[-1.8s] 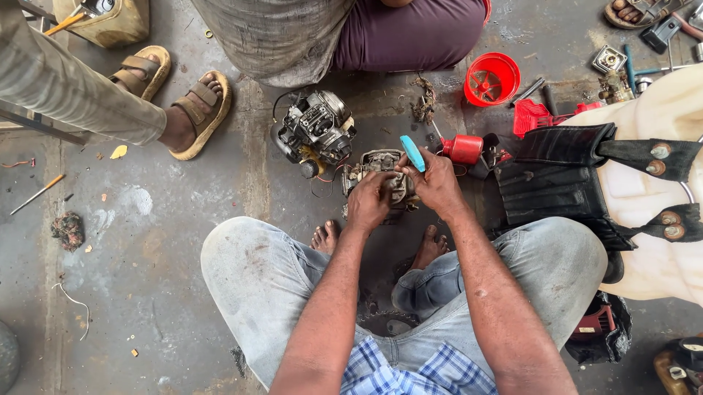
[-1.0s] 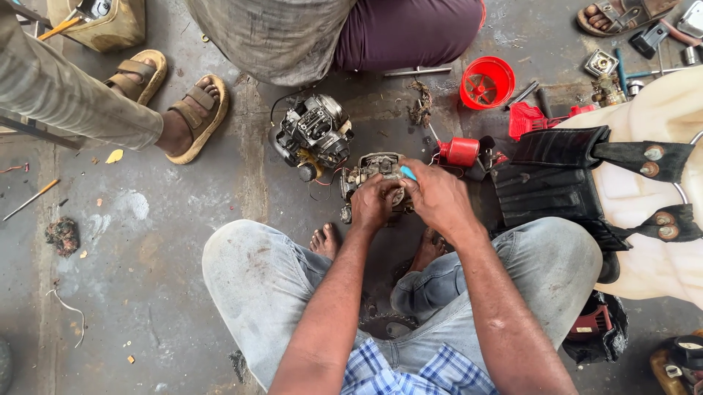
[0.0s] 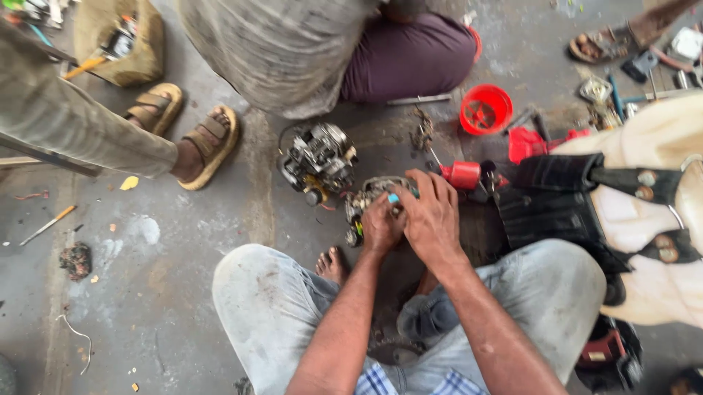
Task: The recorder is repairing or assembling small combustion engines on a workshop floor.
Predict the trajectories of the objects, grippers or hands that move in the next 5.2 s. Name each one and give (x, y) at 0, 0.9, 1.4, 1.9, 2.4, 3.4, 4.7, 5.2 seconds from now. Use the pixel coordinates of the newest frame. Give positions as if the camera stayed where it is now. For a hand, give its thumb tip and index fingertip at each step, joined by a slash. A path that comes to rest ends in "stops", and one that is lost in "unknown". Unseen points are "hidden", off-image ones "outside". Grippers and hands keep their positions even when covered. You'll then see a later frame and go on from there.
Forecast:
teal T-handle hex key: (393, 199) (404, 208) (409, 202) (409, 196) (408, 206) (402, 206) (391, 205) (405, 199)
left hand: (406, 209)/(401, 201) (404, 220)/(402, 211) (392, 214)/(395, 206) (401, 214)/(401, 207) stops
right hand: (407, 207)/(398, 185) (392, 226)/(414, 178) (398, 208)/(410, 203) (399, 204)/(407, 198) (401, 190)/(412, 175) (391, 206)/(403, 192) (408, 212)/(397, 191) (413, 211)/(400, 189)

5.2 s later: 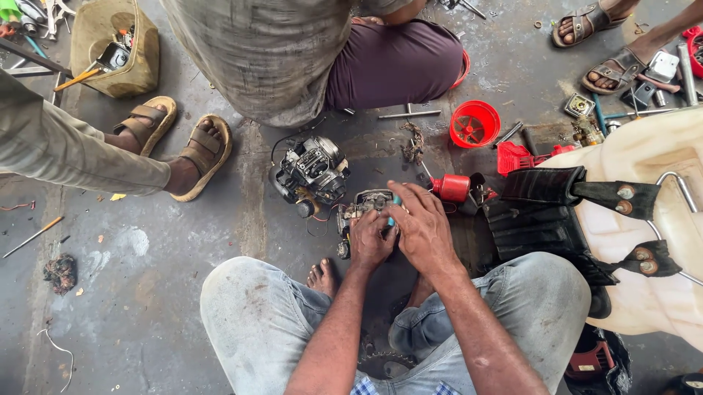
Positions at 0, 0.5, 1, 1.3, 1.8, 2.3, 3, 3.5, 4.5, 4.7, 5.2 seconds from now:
teal T-handle hex key: (393, 211) (393, 223) (396, 196) (396, 198) (393, 202) (389, 207) (400, 201) (405, 206) (398, 205) (401, 199) (515, 166)
left hand: (395, 229)/(390, 217) (395, 228)/(390, 214) (394, 227)/(390, 220) (394, 227)/(389, 217) (394, 228)/(389, 216) (390, 226)/(388, 216) (393, 228)/(388, 215) (394, 226)/(388, 216) (392, 228)/(386, 216) (394, 225)/(387, 217) (383, 211)/(384, 210)
right hand: (401, 222)/(388, 201) (401, 226)/(388, 208) (396, 232)/(390, 207) (401, 225)/(387, 205) (395, 229)/(386, 204) (389, 224)/(384, 195) (392, 211)/(398, 208) (387, 215)/(394, 203) (388, 215)/(390, 210) (390, 212)/(392, 205) (482, 170)/(480, 174)

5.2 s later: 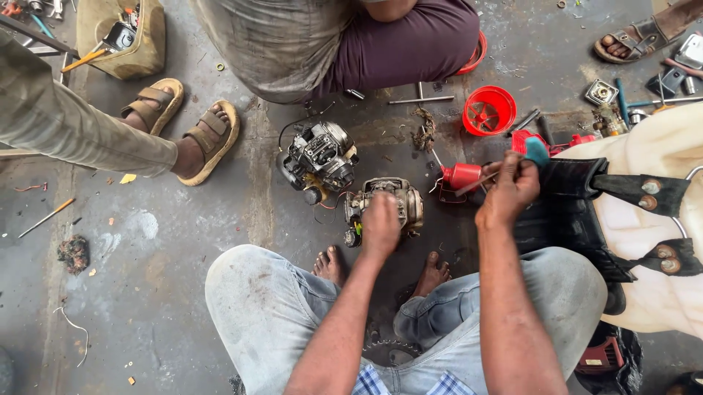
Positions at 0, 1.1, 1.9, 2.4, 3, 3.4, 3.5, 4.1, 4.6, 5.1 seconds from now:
teal T-handle hex key: (533, 151) (438, 234) stops
small grimy engine: (387, 208) (375, 208) (380, 205) (388, 202) (389, 202) (387, 190) (386, 190) stops
metal valve cover: hidden hidden (377, 217) (372, 236) (374, 236) (382, 226) stops
left hand: (390, 196)/(392, 195) (352, 192)/(339, 192) (356, 196)/(345, 194) (357, 192)/(349, 191) (358, 193)/(349, 190) (355, 192)/(355, 191) (355, 191)/(355, 191) (362, 183)/(347, 177) (392, 202)/(388, 193) (391, 201)/(386, 194)
right hand: (497, 156)/(494, 160) (381, 234)/(377, 198) (372, 242)/(379, 203) (364, 256)/(384, 226) (411, 216)/(425, 211) (412, 198)/(421, 184) (413, 198)/(423, 181) (383, 223)/(396, 221) (380, 228)/(392, 222) (397, 213)/(403, 203)

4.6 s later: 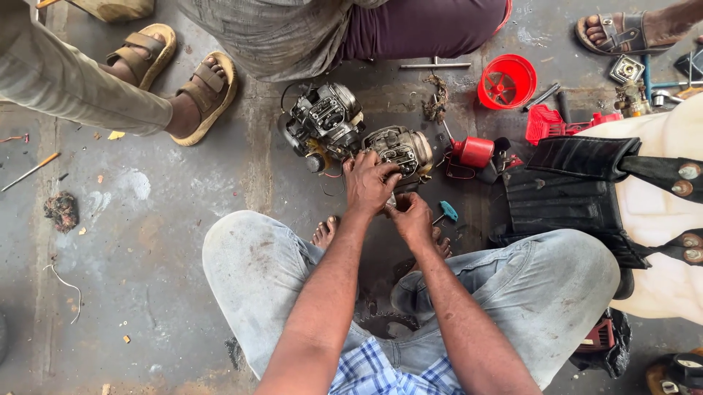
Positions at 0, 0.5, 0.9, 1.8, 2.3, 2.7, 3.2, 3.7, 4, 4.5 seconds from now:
metal valve cover: (389, 200) (389, 201) (393, 201) (385, 198) (384, 198) (386, 196) (386, 197) (387, 196) (391, 195) (402, 178)
left hand: (401, 179)/(397, 168) (400, 177)/(396, 169) (393, 175)/(387, 162) (358, 164)/(359, 157) (367, 176)/(360, 159) (374, 168)/(363, 155) stops
right hand: (385, 204)/(398, 198) (406, 190)/(412, 180) (410, 181)/(409, 170) (371, 217)/(403, 195) (373, 217)/(404, 193) (369, 215)/(404, 192) (369, 213)/(404, 197) (370, 212)/(404, 194) (378, 212)/(409, 190) (408, 195)/(411, 159)

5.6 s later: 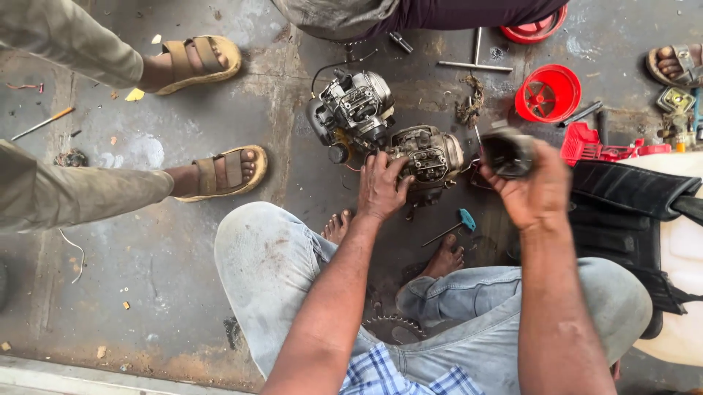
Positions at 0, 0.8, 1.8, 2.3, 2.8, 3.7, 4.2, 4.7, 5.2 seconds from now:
metal valve cover: (507, 153) (394, 201) (396, 51) (391, 59) (388, 55) (390, 62) (392, 65) (446, 155) (473, 137)
left hand: (412, 176)/(406, 157) (396, 191)/(383, 167) (376, 44)/(387, 50) (373, 46)/(383, 51) (367, 48)/(379, 51) (371, 50)/(381, 60) (375, 58)/(384, 64) (444, 134)/(435, 139) (426, 130)/(422, 131)
right hand: (511, 145)/(496, 135) (425, 174)/(407, 180) (434, 140)/(435, 134) (432, 139)/(432, 134) (429, 140)/(429, 133) (424, 143)/(423, 134) (429, 140)/(428, 131) (492, 134)/(438, 139) (506, 132)/(472, 123)

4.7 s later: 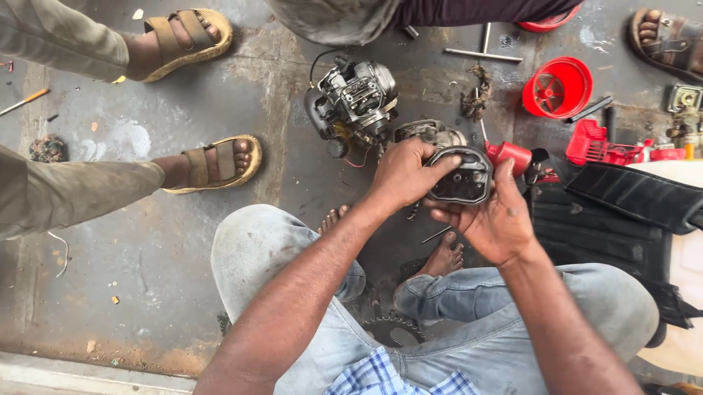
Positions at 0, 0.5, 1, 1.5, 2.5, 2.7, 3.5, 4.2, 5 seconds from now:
metal valve cover: (458, 176) (487, 157) (464, 160) (469, 150) hidden hidden hidden hidden hidden
left hand: (457, 154)/(446, 156) (437, 146)/(432, 145) (453, 167)/(454, 164) (419, 163)/(413, 151) (407, 181)/(407, 168) (408, 181)/(407, 167) (408, 183)/(403, 172) stops
right hand: (509, 157)/(449, 157) (523, 155)/(486, 141) (439, 194)/(486, 129) (456, 177)/(471, 118) (440, 195)/(430, 147) (437, 197)/(427, 151) (428, 197)/(429, 147) stops

